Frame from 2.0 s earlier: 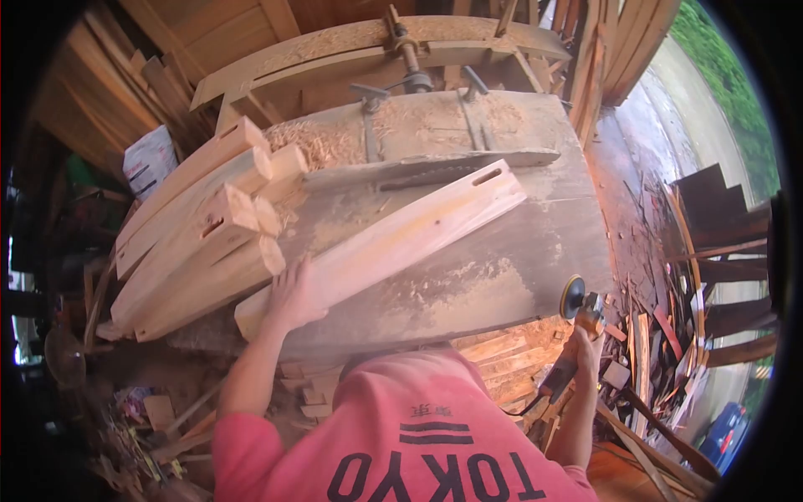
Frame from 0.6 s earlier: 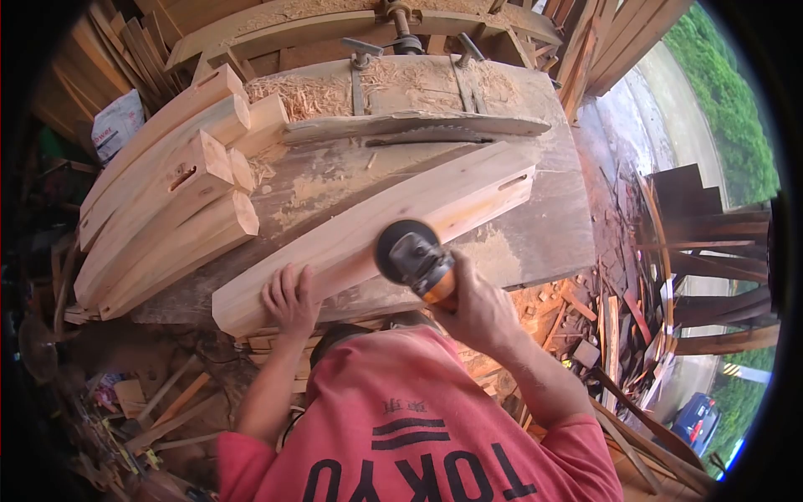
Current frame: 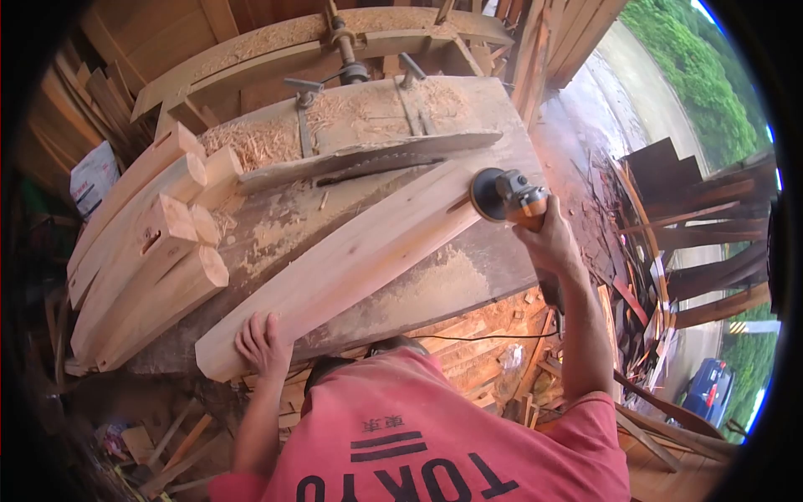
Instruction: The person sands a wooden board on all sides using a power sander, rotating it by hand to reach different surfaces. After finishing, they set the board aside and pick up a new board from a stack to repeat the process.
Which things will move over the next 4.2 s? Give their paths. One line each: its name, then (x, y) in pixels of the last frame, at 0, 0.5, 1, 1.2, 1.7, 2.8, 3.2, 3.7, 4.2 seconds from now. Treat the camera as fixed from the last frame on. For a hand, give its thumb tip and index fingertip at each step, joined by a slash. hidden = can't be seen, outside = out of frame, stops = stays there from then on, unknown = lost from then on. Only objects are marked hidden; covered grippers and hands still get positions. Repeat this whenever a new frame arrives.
wooden board with slot: (358, 257) (336, 250) (315, 271) (308, 266) (322, 263) (321, 282) (308, 286) (322, 278) (328, 266)
orange and grey power sander: (517, 201) (540, 249) (396, 296) (329, 308) (441, 221) (507, 299) (355, 317) (430, 268) (543, 234)
left hand: (285, 333)/(270, 315) (282, 324)/(261, 271) (267, 333)/(257, 268) (268, 331)/(258, 267) (266, 331)/(257, 268) (291, 327)/(286, 258) (289, 323)/(287, 255) (288, 325)/(287, 254) (282, 318)/(277, 252)
right hand: (521, 227)/(542, 205) (535, 267)/(555, 253) (402, 336)/(425, 288) (353, 343)/(360, 292) (452, 253)/(472, 218) (498, 327)/(524, 303) (373, 354)/(388, 306) (441, 302)/(461, 264) (536, 252)/(560, 240)

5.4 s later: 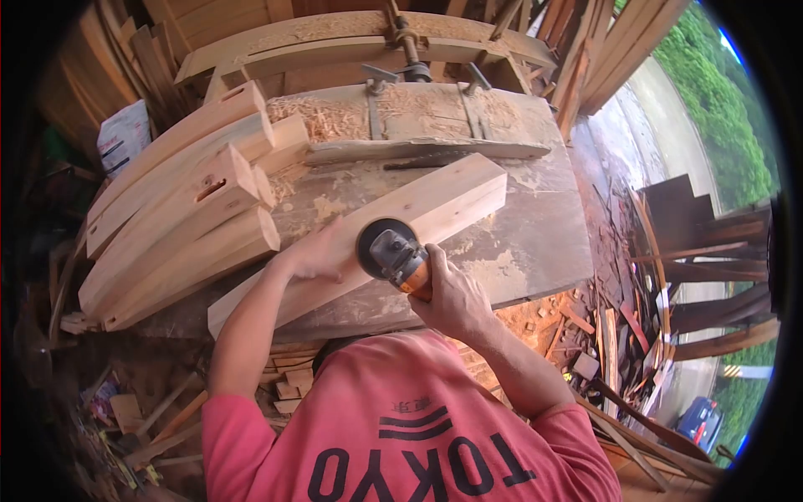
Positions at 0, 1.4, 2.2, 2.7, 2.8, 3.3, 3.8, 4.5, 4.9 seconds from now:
wooden board with slot: (353, 246) (391, 247) (319, 278) (298, 272) (300, 270) (265, 282) (258, 273) (254, 277) (255, 279)
orange and grey power sander: (399, 260) (577, 292) (492, 322) (421, 333) (403, 328) (292, 325) (244, 330) (219, 327) (200, 326)
left hand: (339, 282)/(335, 216) (351, 293)/(362, 231) (238, 340)/(225, 290) (229, 328)/(203, 287) (230, 332)/(204, 287) (228, 330)/(196, 280) (225, 330)/(202, 278) stops
right hand: (421, 293)/(435, 250) (570, 308)/(584, 299) (481, 345)/(503, 325) (408, 362)/(435, 336) (392, 359)/(420, 331) (286, 362)/(311, 332) (239, 367)/(259, 339) (219, 359)/(229, 326) (201, 354)/(209, 322)

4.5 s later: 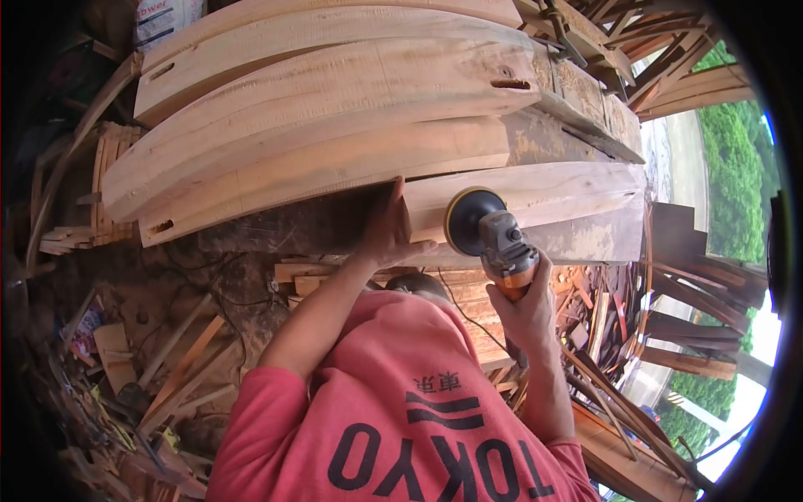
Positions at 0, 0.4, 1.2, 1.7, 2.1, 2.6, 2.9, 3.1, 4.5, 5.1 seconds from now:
wooden board with slot: (533, 196) (528, 197) (530, 195) (541, 191) (524, 189) (537, 198) (532, 196) (530, 195) (557, 216) (575, 210)
orange and grey power sander: (499, 245) (464, 240) (453, 236) (516, 223) (558, 223) (548, 229) (610, 220) (637, 236) (616, 299) (609, 312)
left hand: (432, 248)/(398, 173) (434, 249)/(399, 176) (434, 237)/(401, 175) (426, 248)/(392, 177) (428, 249)/(392, 178) (429, 251)/(384, 177) (420, 253)/(387, 179) (421, 252)/(384, 180) (463, 261)/(478, 197) (526, 231)/(561, 185)
right hand: (493, 286)/(531, 246) (460, 280)/(497, 238) (451, 272)/(489, 236) (510, 260)/(543, 237) (551, 251)/(576, 236) (545, 266)/(570, 238) (606, 244)/(622, 239) (627, 249)/(639, 251) (608, 311)/(616, 310) (602, 323)/(606, 324)

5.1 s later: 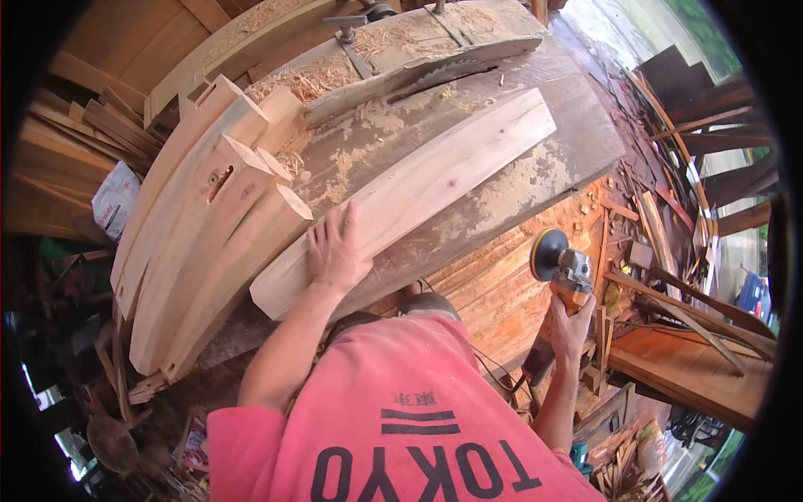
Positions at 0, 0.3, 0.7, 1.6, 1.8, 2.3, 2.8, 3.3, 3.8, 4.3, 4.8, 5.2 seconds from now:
wooden board with slot: (412, 195) (415, 221) (436, 221) (357, 235) (346, 243) (332, 251) (321, 256) (322, 260) (320, 258) (345, 244) (363, 238) (385, 230)
orange and grey power sander: (568, 274) (573, 267) (521, 315) (348, 301) (306, 311) (282, 316) (273, 319) (265, 320) (274, 313) (300, 300) (357, 266) (450, 220)
left hand: (364, 259)/(349, 197) (378, 288)/(379, 250) (323, 332)/(299, 288) (293, 321)/(262, 271) stops
right hand: (558, 296)/(575, 288) (562, 292)/(579, 280) (499, 343)/(539, 323) (347, 342)/(378, 308) (315, 348)/(330, 309) (290, 350)/(297, 313) (280, 350)/(286, 314) (273, 347)/(278, 316) (276, 343)/(288, 313) (303, 332)/(322, 302) (360, 300)/(389, 267) (448, 253)/(483, 229)

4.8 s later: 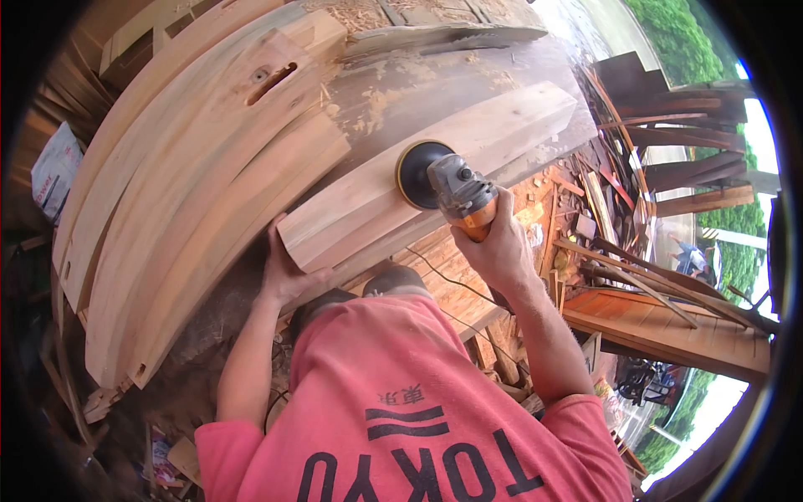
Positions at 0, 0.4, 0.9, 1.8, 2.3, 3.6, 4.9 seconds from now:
wooden board with slot: (420, 173) (435, 168) (449, 161) (507, 156) (483, 111) (417, 182) (382, 177)
orange and grey power sander: (454, 191) (527, 158) (590, 200) (561, 245) (571, 252) (492, 230) (322, 256)
left hand: (328, 274)/(283, 215) (331, 273)/(283, 215) (330, 274)/(285, 216) (470, 206)/(484, 136) (449, 158)/(469, 97) (338, 283)/(279, 230) (327, 272)/(272, 220)
right hand: (459, 226)/(491, 191) (527, 185)/(552, 169) (582, 212)/(595, 211) (556, 254)/(561, 253) (568, 253)/(572, 259) (491, 269)/(513, 239) (341, 295)/(353, 242)

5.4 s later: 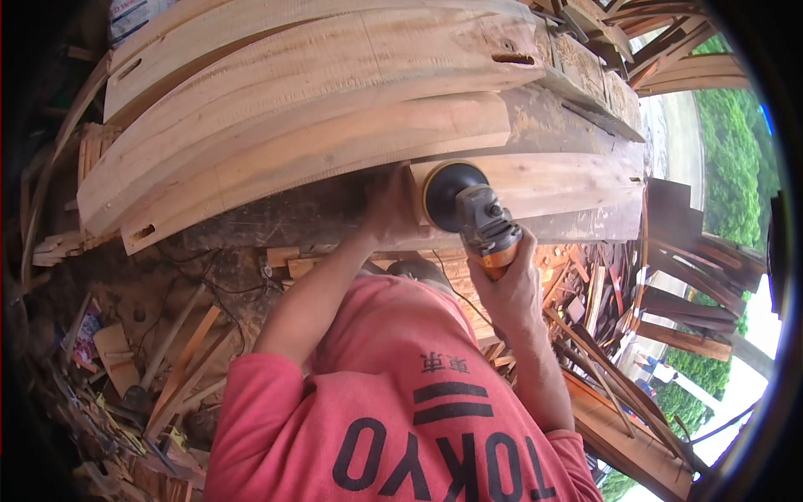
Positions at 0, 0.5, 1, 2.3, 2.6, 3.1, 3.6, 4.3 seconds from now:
wooden board with slot: (533, 184) (540, 184) (541, 184) (541, 186) (540, 183) (557, 196) (576, 194) (563, 214)
orange and grey power sander: (481, 218) (507, 217) (496, 217) (641, 207) (651, 258) (604, 292) (605, 295) (606, 287)
left hand: (440, 238)/(408, 157) (438, 232)/(410, 156) (440, 232)/(411, 159) (435, 234)/(413, 169) (428, 237)/(407, 168) (469, 245)/(479, 171) (533, 214)/(564, 170) (491, 246)/(527, 204)
right hand: (473, 259)/(511, 226) (501, 253)/(538, 227) (494, 255)/(529, 224) (636, 225)/(648, 224) (644, 263)/(649, 269) (601, 294)/(599, 298) (603, 297)/(602, 301) (599, 297)/(605, 295)

